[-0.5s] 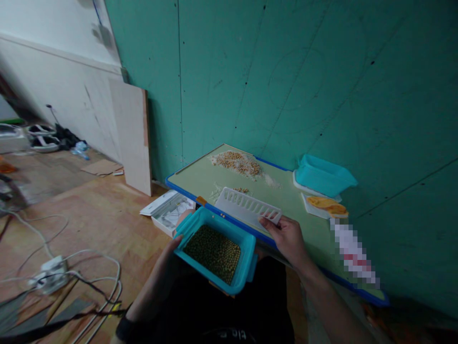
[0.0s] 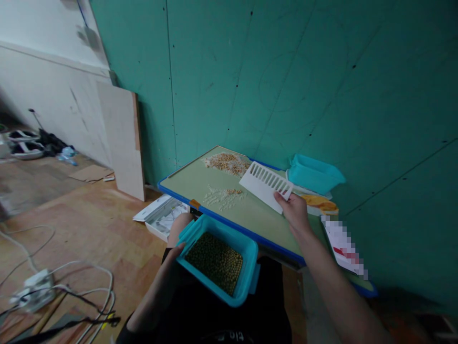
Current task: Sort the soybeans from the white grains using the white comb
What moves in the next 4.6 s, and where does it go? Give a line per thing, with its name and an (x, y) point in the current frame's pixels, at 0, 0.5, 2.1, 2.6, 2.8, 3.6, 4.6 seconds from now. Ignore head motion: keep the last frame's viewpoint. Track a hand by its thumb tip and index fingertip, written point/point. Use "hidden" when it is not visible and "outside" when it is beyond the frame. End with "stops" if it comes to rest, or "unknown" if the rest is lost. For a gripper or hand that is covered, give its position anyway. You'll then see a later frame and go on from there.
white slotted plastic comb: (266, 186) (266, 188) (260, 194) (259, 196) (258, 198) (256, 202) (252, 205)
small cluster of soybeans: (235, 193) (235, 193) (233, 197) (231, 199) (231, 200) (229, 202) (226, 205)
right hand: (273, 191)/(273, 195) (272, 192)/(273, 195) (268, 199)/(271, 202) (267, 201)/(271, 204) (268, 202)/(271, 205) (267, 205)/(269, 209) (265, 209)/(265, 212)

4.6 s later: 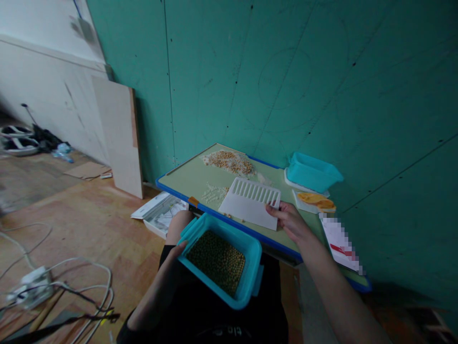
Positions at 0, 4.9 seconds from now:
white slotted plastic comb: (250, 203) (242, 196)
right hand: (264, 206)/(263, 209) (253, 201)/(253, 202)

